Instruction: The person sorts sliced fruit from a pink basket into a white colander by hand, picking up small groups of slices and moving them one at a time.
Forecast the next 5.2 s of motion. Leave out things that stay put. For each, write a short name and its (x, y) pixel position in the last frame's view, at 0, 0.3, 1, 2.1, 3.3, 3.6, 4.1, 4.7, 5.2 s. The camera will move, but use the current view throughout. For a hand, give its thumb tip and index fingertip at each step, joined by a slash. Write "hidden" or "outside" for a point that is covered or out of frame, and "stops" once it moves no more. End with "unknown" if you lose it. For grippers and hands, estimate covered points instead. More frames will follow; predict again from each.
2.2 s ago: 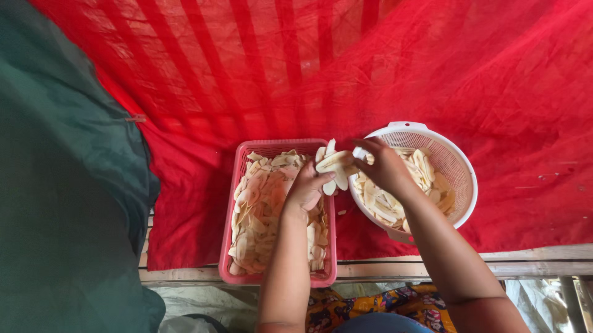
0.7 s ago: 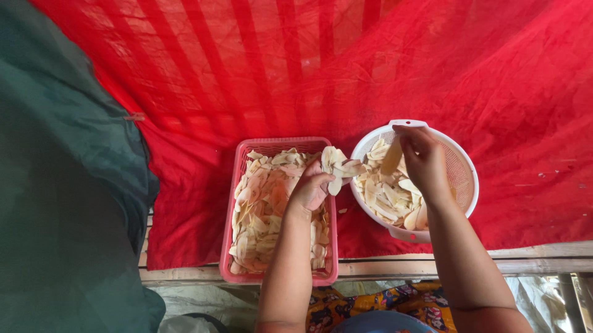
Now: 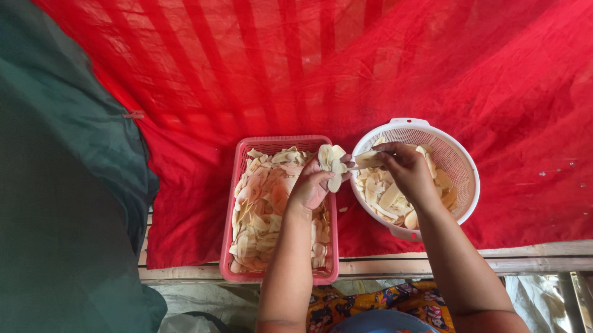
bunch of pale banana slices: (333, 166) (335, 166) (349, 181) (346, 174) (361, 174) (359, 174) (360, 175) (354, 176) (325, 154)
left hand: (332, 176)/(337, 148) (333, 176)/(339, 148) (352, 187)/(361, 167) (350, 179)/(357, 163) (371, 189)/(371, 165) (367, 189)/(368, 170) (370, 189)/(370, 170) (357, 166)/(367, 164) (323, 157)/(324, 142)
right hand: (381, 155)/(376, 150) (407, 148)/(401, 143) (372, 161)/(370, 152) (413, 168)/(410, 162) (381, 189)/(378, 180) (388, 176)/(383, 173) (406, 175)/(402, 175) (404, 174)/(403, 173) (331, 175)/(337, 157)

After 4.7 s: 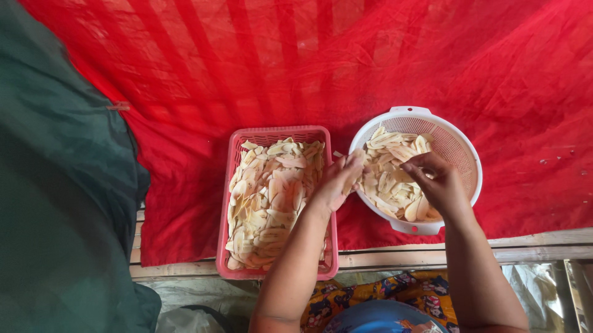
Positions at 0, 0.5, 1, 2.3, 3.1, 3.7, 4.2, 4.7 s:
bunch of pale banana slices: (353, 170) (323, 147) (337, 149) (338, 153) (364, 160) hidden hidden hidden
bunch of pale banana slices: hidden hidden hidden hidden hidden hidden (268, 133) (317, 157)
left hand: (357, 160)/(366, 157) (320, 150)/(322, 135) (337, 155)/(336, 145) (331, 151)/(341, 146) (369, 169)/(360, 160) (295, 176)/(293, 159) (271, 141)/(276, 135) (307, 153)/(323, 150)
right hand: (405, 168)/(405, 166) (329, 170)/(336, 151) (374, 143)/(379, 135) (375, 155)/(379, 147) (368, 166)/(369, 150) (409, 168)/(408, 165) (379, 175)/(376, 171) (327, 165)/(324, 149)

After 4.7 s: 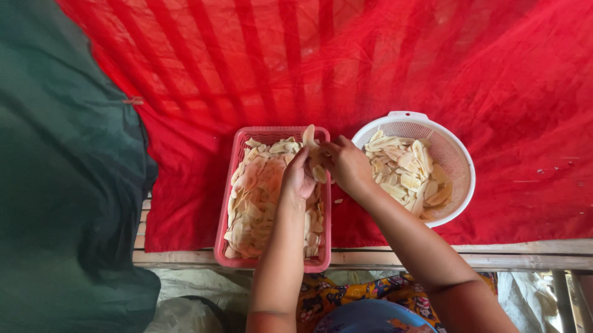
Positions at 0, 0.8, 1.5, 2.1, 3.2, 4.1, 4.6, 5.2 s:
bunch of pale banana slices: (314, 153) (308, 152) (309, 148) (319, 147) (325, 141) (373, 166) hidden hidden
left hand: (305, 148)/(320, 147) (303, 147)/(315, 143) (307, 149)/(314, 145) (316, 148)/(320, 140) (324, 153)/(327, 144) (364, 178)/(366, 174) (292, 154)/(276, 154) (292, 172)/(280, 160)
right hand: (323, 159)/(320, 144) (336, 145)/(341, 141) (320, 175)/(316, 162) (343, 165)/(347, 151) (380, 158)/(378, 151) (373, 164)/(377, 146) (385, 158)/(386, 145) (380, 160)/(380, 149)

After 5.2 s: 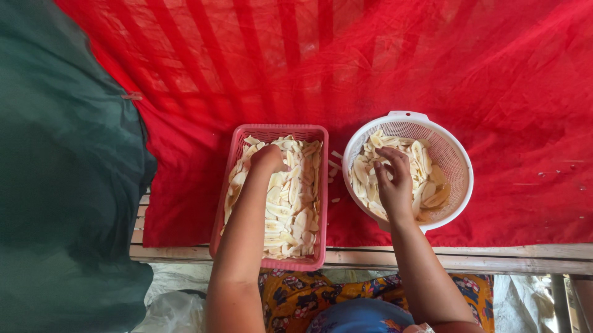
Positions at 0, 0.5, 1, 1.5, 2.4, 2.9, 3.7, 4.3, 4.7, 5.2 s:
bunch of pale banana slices: hidden (265, 144) (343, 155) (347, 162) (352, 155) (355, 158) (354, 150) (354, 155) (360, 163) (355, 154)
left hand: (289, 171)/(278, 159) (272, 146)/(267, 139) (334, 152)/(340, 143) (345, 171)/(348, 147) (345, 160)/(346, 142) (353, 165)/(354, 149) (350, 159)/(350, 145) (351, 161)/(354, 147) (362, 175)/(368, 157) (354, 159)/(353, 145)
right hand: (376, 162)/(377, 151) (373, 166)/(372, 156) (353, 173)/(351, 154) (380, 157)/(378, 147) (380, 161)/(383, 154) (358, 172)/(363, 153) (361, 168)/(367, 155) (389, 159)/(386, 154) (371, 167)/(373, 153) (371, 163)/(375, 156)

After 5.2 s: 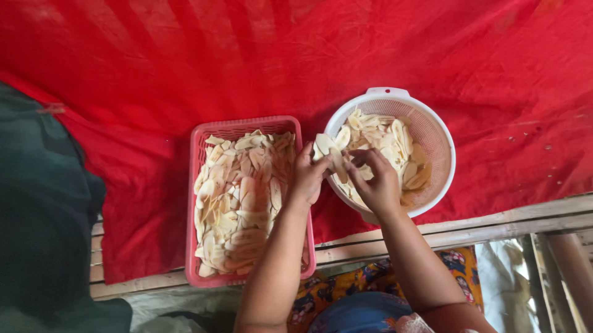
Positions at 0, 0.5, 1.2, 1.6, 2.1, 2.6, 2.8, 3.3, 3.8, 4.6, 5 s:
bunch of pale banana slices: (331, 151) (328, 153) (335, 164) (336, 160) (334, 159) (333, 159) (337, 163) (318, 157) (324, 152) hidden hidden
left hand: (331, 155)/(327, 140) (331, 159)/(329, 143) (335, 162)/(340, 151) (329, 156)/(336, 148) (337, 167)/(336, 151) (335, 166)/(336, 152) (339, 174)/(341, 157) (312, 156)/(321, 141) (316, 151)/(321, 141) (320, 153)/(315, 137) (256, 201)/(241, 172)
right hand: (350, 160)/(354, 151) (367, 150)/(369, 143) (349, 159)/(349, 150) (344, 163)/(344, 146) (351, 159)/(352, 149) (372, 155)/(364, 141) (353, 155)/(352, 139) (357, 165)/(353, 154) (334, 183)/(332, 164) (369, 149)/(365, 141) (364, 156)/(362, 152)

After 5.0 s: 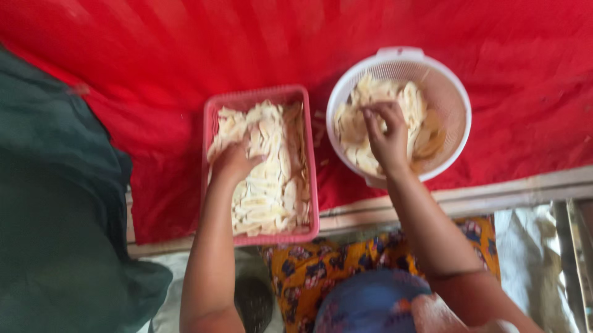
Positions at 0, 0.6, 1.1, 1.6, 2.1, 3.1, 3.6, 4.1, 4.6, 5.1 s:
bunch of pale banana slices: hidden hidden (245, 150) (270, 136) (269, 133) (289, 129) (300, 139) (302, 134) (304, 134) (301, 127)
left hand: (264, 168)/(249, 141) (269, 183)/(264, 166) (255, 147)/(251, 134) (263, 135)/(266, 123) (259, 130)/(266, 122) (284, 130)/(286, 112) (308, 145)/(307, 118) (307, 139)/(307, 119) (309, 138)/(307, 117) (296, 132)/(298, 116)
right hand: (366, 118)/(364, 115) (356, 123)/(354, 118) (357, 125)/(354, 121) (349, 133)/(346, 125) (290, 162)/(284, 148) (372, 97)/(364, 90) (323, 142)/(314, 127) (347, 115)/(341, 102) (359, 110)/(357, 107) (321, 160)/(306, 150)

